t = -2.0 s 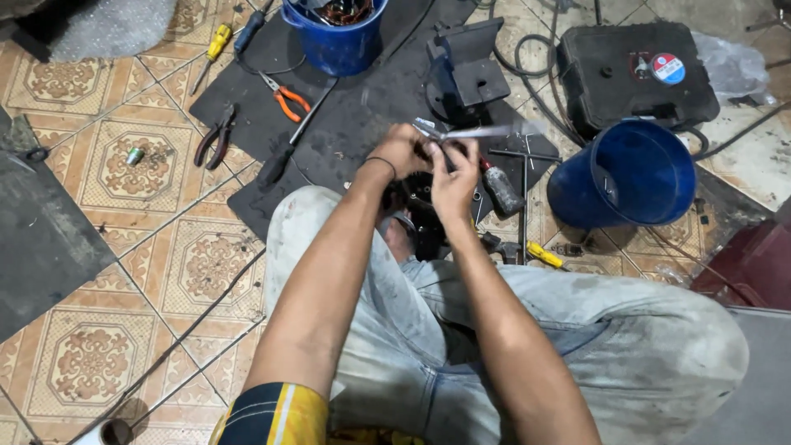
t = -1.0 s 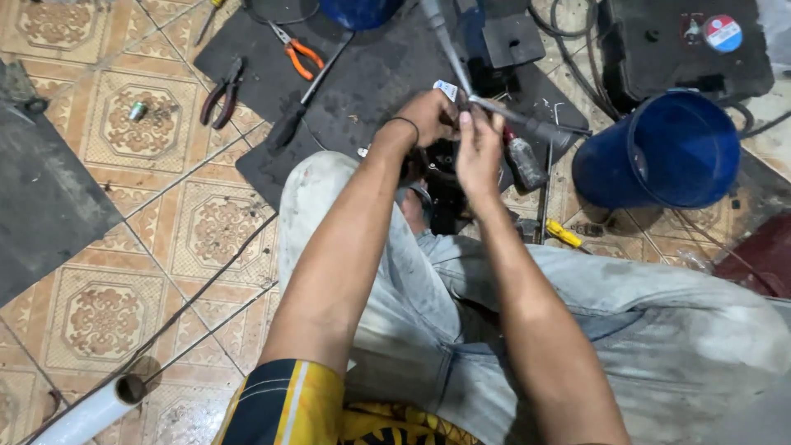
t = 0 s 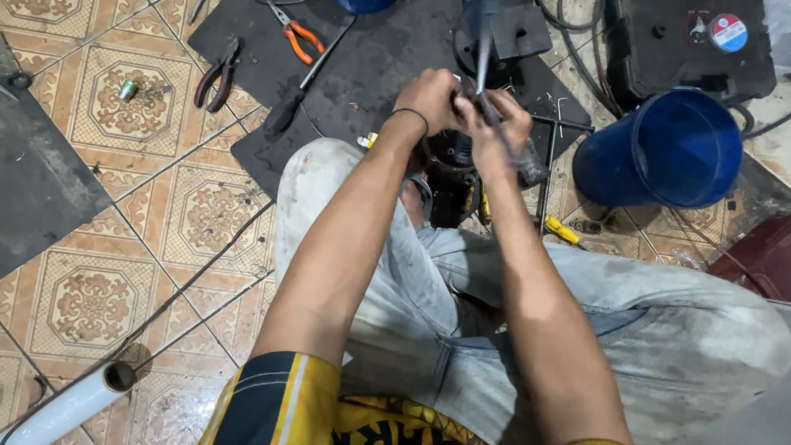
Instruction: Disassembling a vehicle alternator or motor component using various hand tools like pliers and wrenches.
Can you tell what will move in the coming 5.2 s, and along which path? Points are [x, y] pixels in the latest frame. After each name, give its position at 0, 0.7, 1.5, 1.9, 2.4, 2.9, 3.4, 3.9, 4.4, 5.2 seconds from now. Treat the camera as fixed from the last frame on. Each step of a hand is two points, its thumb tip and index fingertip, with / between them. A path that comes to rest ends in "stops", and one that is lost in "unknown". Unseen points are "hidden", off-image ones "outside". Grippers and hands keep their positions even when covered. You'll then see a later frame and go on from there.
Y-shaped socket wrench: [481, 91] [487, 82] [496, 79] [528, 65] [559, 122] [518, 173] [535, 177] stops
black vented alternator cover: [452, 146] [452, 146] [452, 146] [452, 146] [452, 146] [452, 146] [452, 146] [470, 138] [475, 131] [441, 39]
left hand: [460, 125]/[453, 109] [463, 124]/[461, 109] [461, 110]/[456, 113] [441, 134]/[443, 114] [460, 88]/[449, 86] [477, 91]/[486, 76] [506, 86]/[513, 57] [469, 174]/[470, 92] [465, 170]/[468, 93] [451, 86]/outside
right hand: [459, 103]/[471, 98] [478, 95]/[476, 78] [483, 88]/[485, 76] [507, 71]/[517, 59] [544, 125]/[545, 131] [523, 119]/[520, 132] [526, 67]/[522, 69] [656, 172]/[685, 178] [646, 167]/[667, 180] [686, 146]/[693, 154]

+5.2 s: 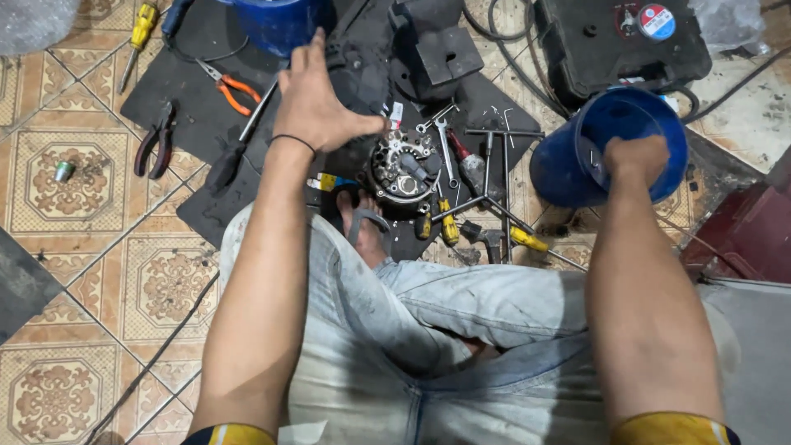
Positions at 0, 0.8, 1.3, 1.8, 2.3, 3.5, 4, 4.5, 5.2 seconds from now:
black vented alternator cover: [350, 89] [427, 114] [502, 112] [592, 73] [551, 99] [508, 112] [509, 112] [500, 113] [496, 112]
small silver nut: hidden hidden [491, 165] [572, 133] [541, 158] [495, 169] [492, 170] [480, 170] [481, 168]
left hand: [377, 124]/[314, 31] [450, 175]/[404, 40] [419, 82]/[411, 42] [386, 78]/[406, 62] [440, 86]/[450, 90] [459, 121]/[451, 98] [459, 124]/[451, 100] [452, 111]/[456, 87] [447, 105]/[456, 84]
right hand: [620, 143]/[629, 150] [453, 122]/[464, 91] [569, 113]/[577, 70] [676, 65]/[679, 19] [627, 82]/[629, 38] [571, 110]/[573, 64] [565, 117]/[570, 67] [550, 117]/[555, 74] [564, 100]/[560, 67]

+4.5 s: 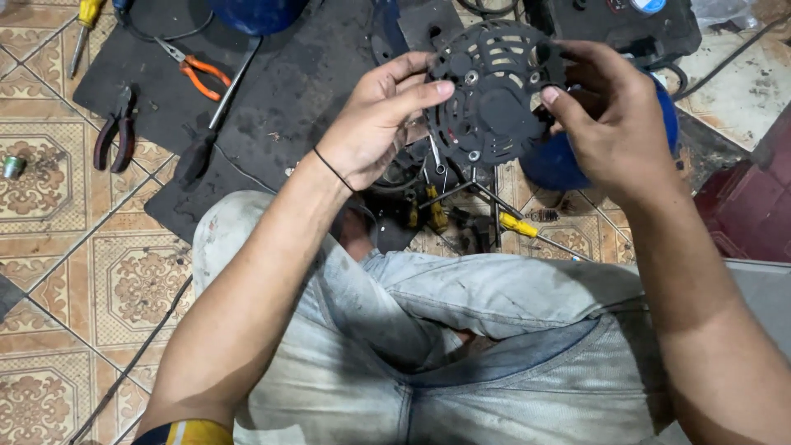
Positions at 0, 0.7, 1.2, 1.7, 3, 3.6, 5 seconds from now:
black vented alternator cover: [494, 94] [490, 93] [487, 89] [494, 105] [495, 134] [495, 105] [413, 77]
left hand: [442, 94]/[445, 67] [437, 87]/[445, 64] [433, 82]/[441, 62] [503, 156]/[490, 108] [520, 209]/[518, 207] [458, 165]/[443, 121] [324, 100]/[339, 74]
right hand: [546, 97]/[551, 50] [561, 78]/[557, 43] [581, 62]/[568, 39] [575, 98]/[521, 99] [544, 152]/[512, 129] [545, 149]/[518, 101] [626, 104]/[628, 121]

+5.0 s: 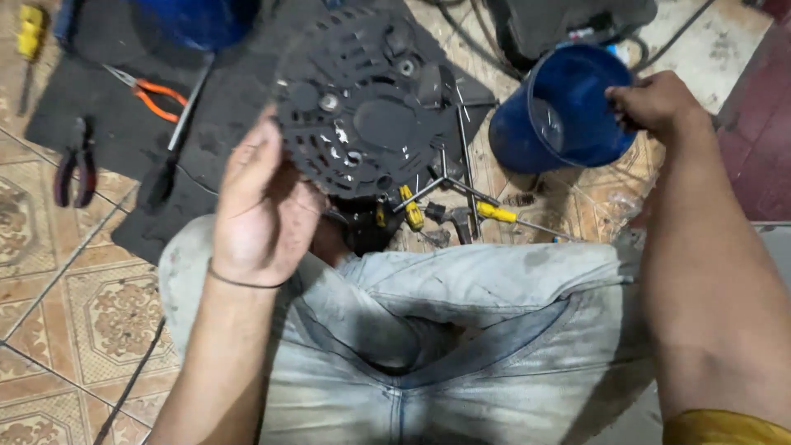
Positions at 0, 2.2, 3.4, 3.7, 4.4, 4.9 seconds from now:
black vented alternator cover: [367, 105] hidden [344, 23] [376, 25] [399, 18] [387, 15]
small silver nut: hidden hidden hidden [501, 132] [452, 80] [437, 81]
right hand: [607, 95]/[611, 112] [512, 177]/[506, 176] [458, 195]/[461, 190] [507, 144]/[508, 128] [465, 90]/[451, 71] [447, 96]/[440, 66]

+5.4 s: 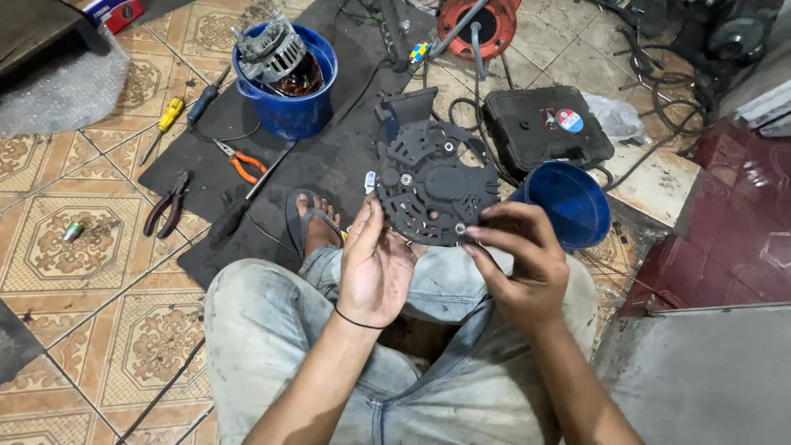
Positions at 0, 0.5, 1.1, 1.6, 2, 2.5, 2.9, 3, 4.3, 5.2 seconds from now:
black vented alternator cover: [438, 183] [459, 206] [455, 219] [455, 222] [447, 217] [447, 217] [447, 211] [441, 210] [491, 239] [527, 246]
small silver nut: [460, 229] [473, 265] [467, 272] [472, 271] [469, 269] [466, 267] [466, 249] [464, 245] hidden hidden
left hand: [374, 201]/[391, 186] [387, 226]/[402, 190] [391, 234]/[397, 206] [386, 242]/[391, 221] [393, 239]/[403, 217] [396, 241]/[406, 219] [406, 233]/[417, 212] [406, 233]/[416, 209] [472, 286]/[472, 272] [520, 294]/[523, 283]
right hand: [468, 242]/[473, 228] [501, 278]/[485, 265] [475, 282]/[467, 265] [468, 272]/[480, 269] [462, 264]/[461, 247] [473, 260]/[470, 235] [470, 258]/[483, 242] [463, 255]/[473, 240] [583, 226]/[582, 223] [560, 223]/[562, 218]

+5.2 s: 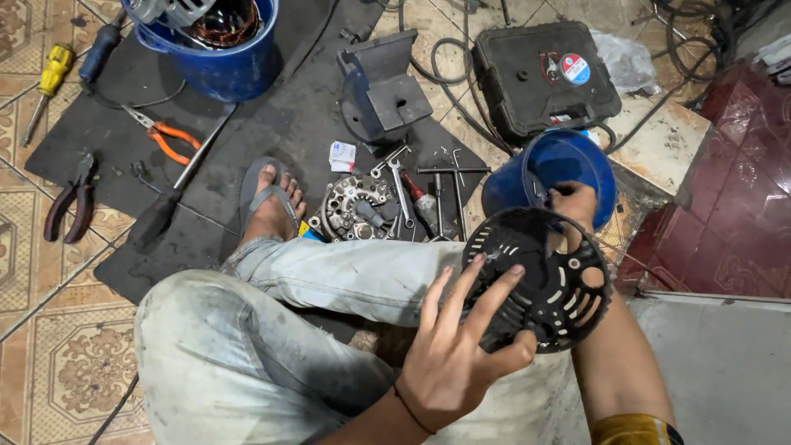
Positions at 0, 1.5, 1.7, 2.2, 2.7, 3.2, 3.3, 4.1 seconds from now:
black vented alternator cover: [535, 281] [463, 279] [458, 293] [426, 300] [410, 306] [412, 300] [412, 301] [439, 279]
left hand: [526, 345]/[531, 338] [417, 323]/[426, 264] [397, 327]/[415, 264] [373, 296]/[395, 260] [363, 311]/[385, 264] [365, 298]/[386, 263] [365, 300]/[388, 263] [392, 260]/[397, 262]
right hand: [555, 195]/[557, 188] [499, 361]/[545, 216] [425, 372]/[521, 247] [395, 371]/[476, 255] [381, 380]/[451, 261] [383, 370]/[457, 258] [383, 371]/[458, 259] [398, 328]/[486, 240]

